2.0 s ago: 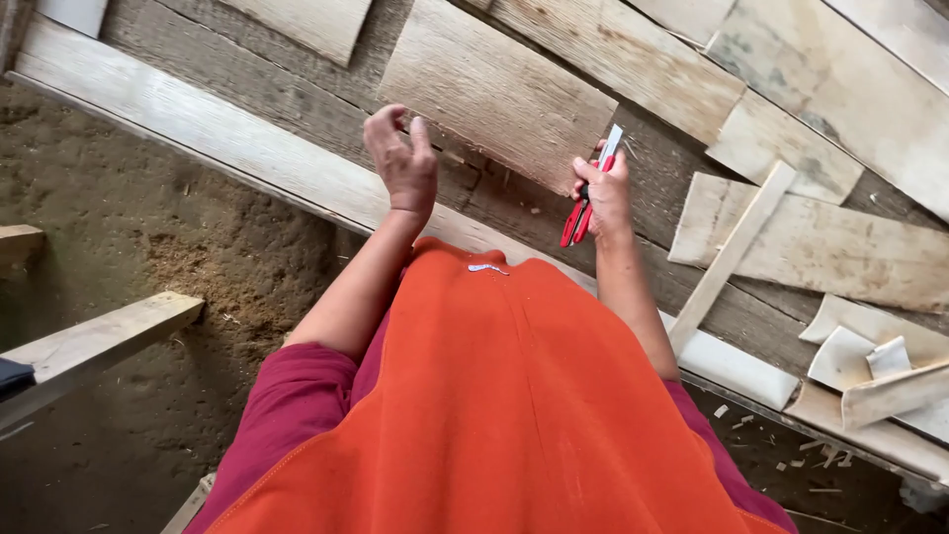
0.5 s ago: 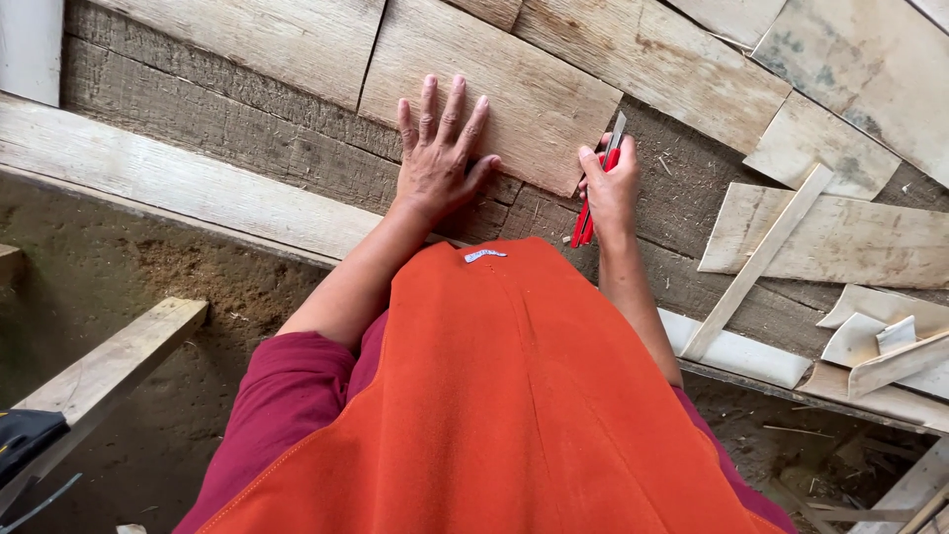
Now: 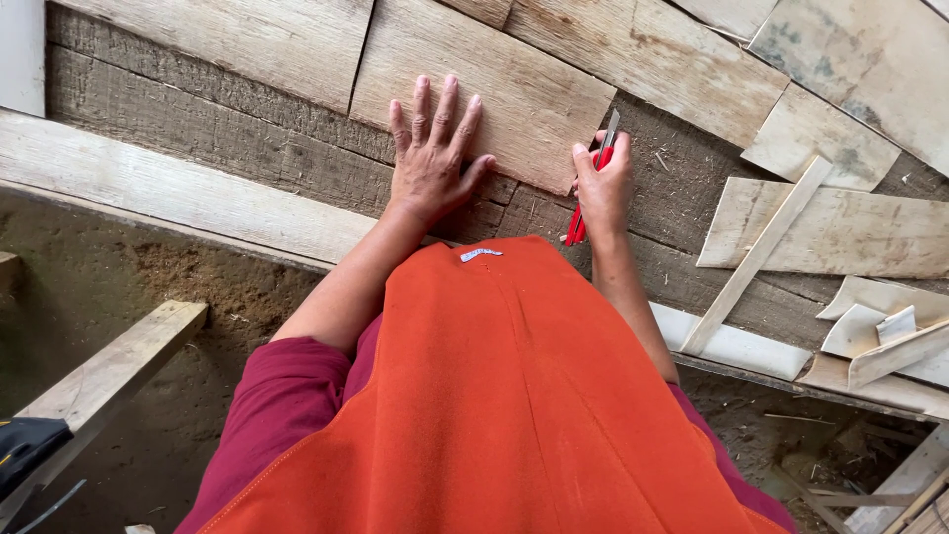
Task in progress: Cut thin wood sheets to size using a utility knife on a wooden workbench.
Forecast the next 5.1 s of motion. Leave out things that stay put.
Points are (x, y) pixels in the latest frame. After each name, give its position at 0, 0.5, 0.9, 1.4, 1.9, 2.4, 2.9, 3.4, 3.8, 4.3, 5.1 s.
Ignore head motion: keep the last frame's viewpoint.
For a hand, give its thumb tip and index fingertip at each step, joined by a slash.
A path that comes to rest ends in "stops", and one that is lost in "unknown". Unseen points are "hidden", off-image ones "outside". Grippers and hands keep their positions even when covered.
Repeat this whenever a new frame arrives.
red utility knife: (596, 175) (599, 161) (586, 153) (590, 155) (589, 154) (593, 160) (678, 240) (761, 293) (787, 320) (823, 324) (734, 294)
long wood sheet with brown streaks: (830, 231) (830, 231) (830, 231) (830, 231) (830, 231) (830, 231) (830, 231) (830, 231) (844, 236) (756, 281) (687, 228)
narrow straight wooden strip: (756, 255) (756, 255) (756, 255) (756, 255) (756, 255) (756, 255) (756, 255) (763, 253) (791, 270) (820, 279) (719, 249)
left hand: (493, 160)/(477, 98) (494, 159)/(477, 98) (494, 159)/(476, 96) (495, 157)/(476, 95) (494, 156)/(479, 93) (497, 162)/(482, 96) (556, 204)/(576, 180) (687, 262)/(686, 239) (725, 253)/(701, 233) (639, 215)/(644, 202) (606, 218)/(627, 200)
right hand: (580, 145)/(596, 139) (579, 146)/(601, 134) (554, 149)/(585, 118) (558, 147)/(600, 115) (555, 146)/(602, 116) (560, 148)/(606, 120) (670, 233)/(684, 223) (734, 292)/(774, 287) (773, 308)/(784, 297) (812, 311)/(830, 308) (714, 300)/(738, 285)

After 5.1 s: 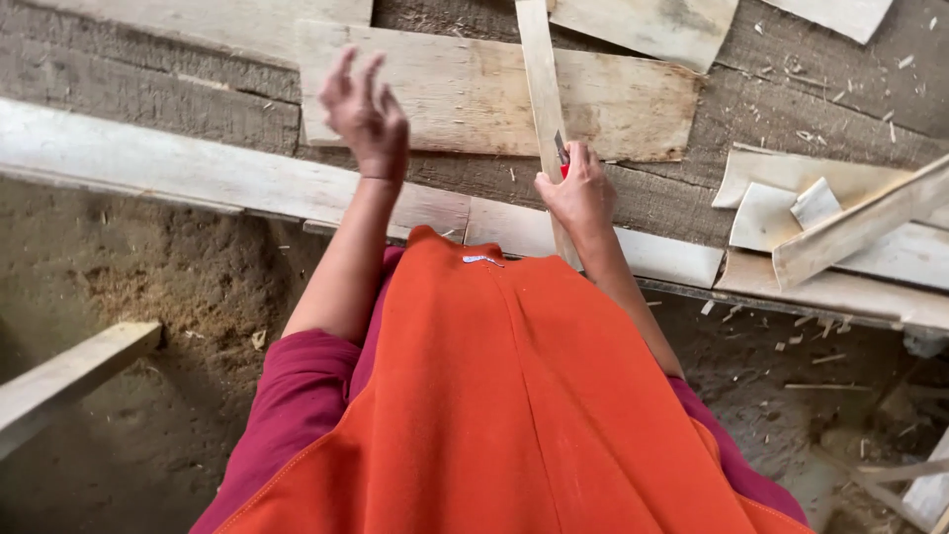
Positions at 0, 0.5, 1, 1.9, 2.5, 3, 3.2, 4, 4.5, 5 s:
red utility knife: (564, 166) (610, 202) (609, 205) (604, 204) (634, 201) (614, 201) (621, 196) (625, 93) (635, 144) (630, 212)
narrow straight wooden strip: (547, 126) (608, 159) (620, 151) (618, 143) (621, 151) (618, 148) (622, 145) (617, 145) (616, 145) (626, 141)
left hand: (379, 87)/(381, 55) (563, 154)/(608, 107) (617, 148)/(627, 102) (608, 155)/(619, 99) (613, 156)/(624, 98) (611, 155)/(622, 97) (610, 153)/(620, 95) stops
right hand: (544, 177)/(566, 156) (587, 206)/(628, 170) (591, 202)/(632, 171) (584, 200)/(625, 167) (612, 196)/(629, 193) (591, 201)/(614, 194) (597, 198)/(616, 192) (620, 84)/(628, 88) (624, 92)/(627, 97) (635, 173)/(624, 171)

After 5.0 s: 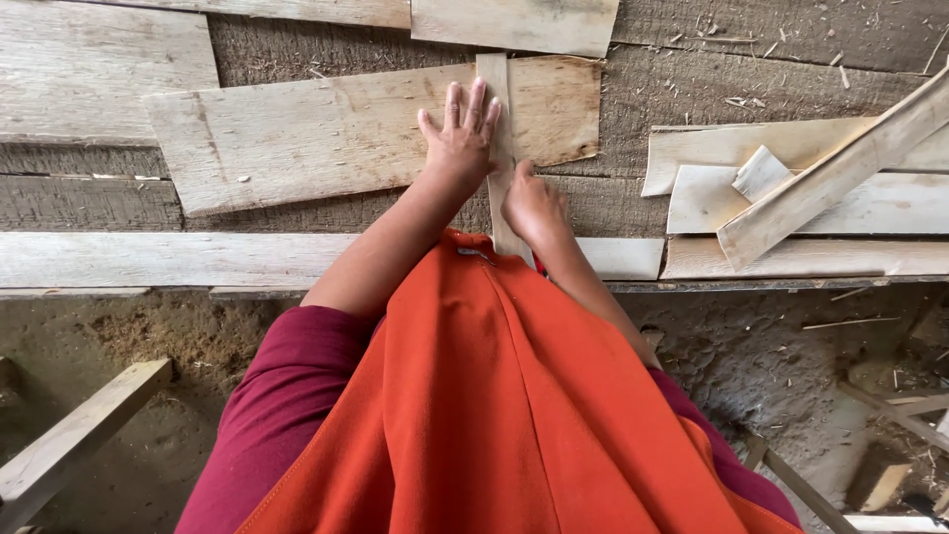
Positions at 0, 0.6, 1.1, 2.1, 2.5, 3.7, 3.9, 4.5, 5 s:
red utility knife: (531, 230) (525, 147) (531, 167) (583, 174) (621, 165) (560, 193) (570, 199) (522, 161) (526, 154)
long wood sheet with brown streaks: (360, 133) (359, 135) (356, 137) (345, 140) (327, 141) (337, 136) (335, 137) (331, 133) (334, 128)
narrow straight wooden strip: (501, 163) (499, 164) (501, 164) (501, 163) (499, 162) (673, 153) stops
small brown-stained wood offcut: hidden hidden hidden (556, 109) (581, 107) (648, 118) stops
left hand: (496, 164)/(498, 100) (500, 166)/(497, 99) (497, 165)/(496, 100) (502, 169)/(498, 100) (499, 167)/(496, 101) (373, 186)/(379, 191) (356, 194)/(363, 200) (336, 185)/(339, 190) (281, 184)/(285, 193)
right hand: (527, 189)/(520, 185) (508, 88)/(517, 89) (504, 108)/(512, 99) (577, 132)/(601, 127) (628, 134)/(627, 126) (542, 167)/(552, 142) (563, 151)/(577, 135) (496, 145)/(518, 119) (504, 138)/(524, 116)

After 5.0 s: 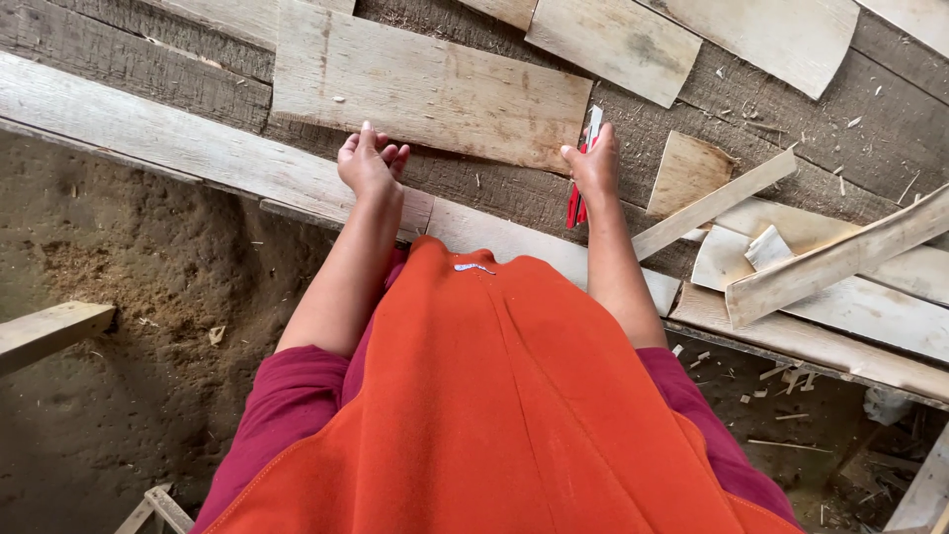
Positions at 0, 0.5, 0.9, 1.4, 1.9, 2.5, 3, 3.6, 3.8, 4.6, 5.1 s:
red utility knife: (584, 168) (588, 167) (544, 148) (528, 134) (526, 113) (529, 104) (527, 99) (528, 98) (527, 97) (527, 100) (547, 83)
long wood sheet with brown streaks: (432, 90) (454, 85) (502, 90) (497, 82) (492, 73) (489, 65) stops
left hand: (367, 122)/(362, 135) (385, 122)/(392, 126) (435, 114)/(439, 120) (430, 110)/(438, 116) (447, 90)/(435, 81) (443, 91)/(427, 36) (441, 83)/(425, 31) (440, 80)/(425, 28) (440, 79)/(425, 28) (440, 80)/(428, 32) (450, 81)/(453, 22)
right hand: (570, 148)/(592, 134) (573, 145)/(588, 145) (522, 162)/(549, 134) (511, 157)/(526, 118) (523, 125)/(529, 118) (538, 115)/(536, 105) (536, 113)/(536, 104) (534, 114)/(535, 103) (534, 111)/(535, 103) (533, 112)/(534, 104) (549, 88)/(555, 86)

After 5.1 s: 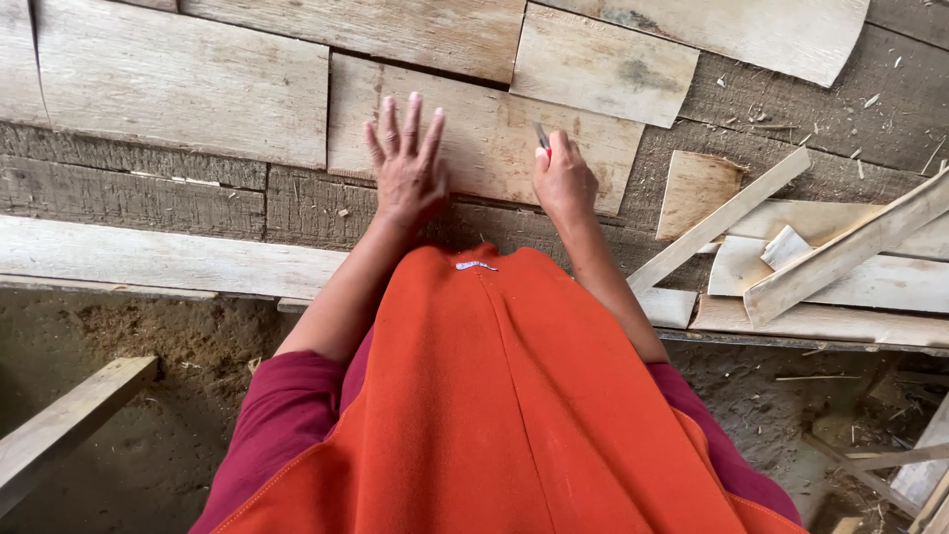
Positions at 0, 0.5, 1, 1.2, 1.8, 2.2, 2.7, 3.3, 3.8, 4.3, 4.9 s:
red utility knife: (544, 145) (547, 110) (570, 82) (568, 69) (527, 39) (524, 39) (566, 46) (582, 47) (657, 86) (659, 83) (654, 77)
left hand: (445, 163)/(439, 106) (497, 152)/(495, 98) (519, 119)/(517, 59) (515, 102)/(514, 46) (507, 87)/(507, 42) (504, 82)/(504, 40) (510, 100)/(523, 56) (512, 100)/(524, 57) (551, 93)/(556, 42) (544, 94)/(555, 51) (548, 81)/(548, 61)
right hand: (547, 151)/(553, 146) (552, 121)/(558, 113) (556, 90)/(577, 51) (547, 73)/(571, 34) (532, 52)/(541, 43) (528, 49)/(533, 40) (568, 56)/(576, 55) (584, 57)/(590, 63) (654, 102)/(662, 95) (656, 100)/(664, 92) (655, 91)/(660, 85)

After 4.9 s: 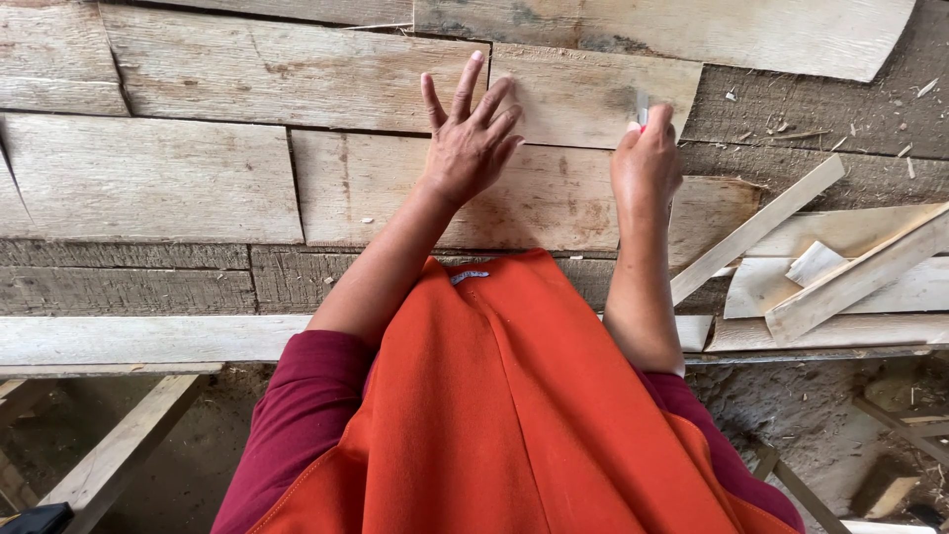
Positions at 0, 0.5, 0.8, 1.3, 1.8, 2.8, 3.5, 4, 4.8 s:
red utility knife: (642, 116) (530, 99) (529, 98) (529, 99) (606, 107) (628, 103) (559, 168) (486, 207) (491, 226)
left hand: (520, 137)/(517, 117) (511, 134)/(516, 98) (512, 135)/(514, 100) (509, 137)/(514, 89) (512, 135)/(516, 85) (514, 131)/(516, 86) (496, 160)/(501, 123) (439, 226)/(416, 179) (439, 233)/(418, 187)
right hand: (645, 131)/(649, 125) (534, 113)/(540, 101) (533, 112)/(539, 101) (534, 114)/(540, 100) (606, 127)/(610, 124) (626, 120)/(635, 117) (557, 173)/(561, 180) (488, 217)/(497, 212) (491, 235)/(501, 227)

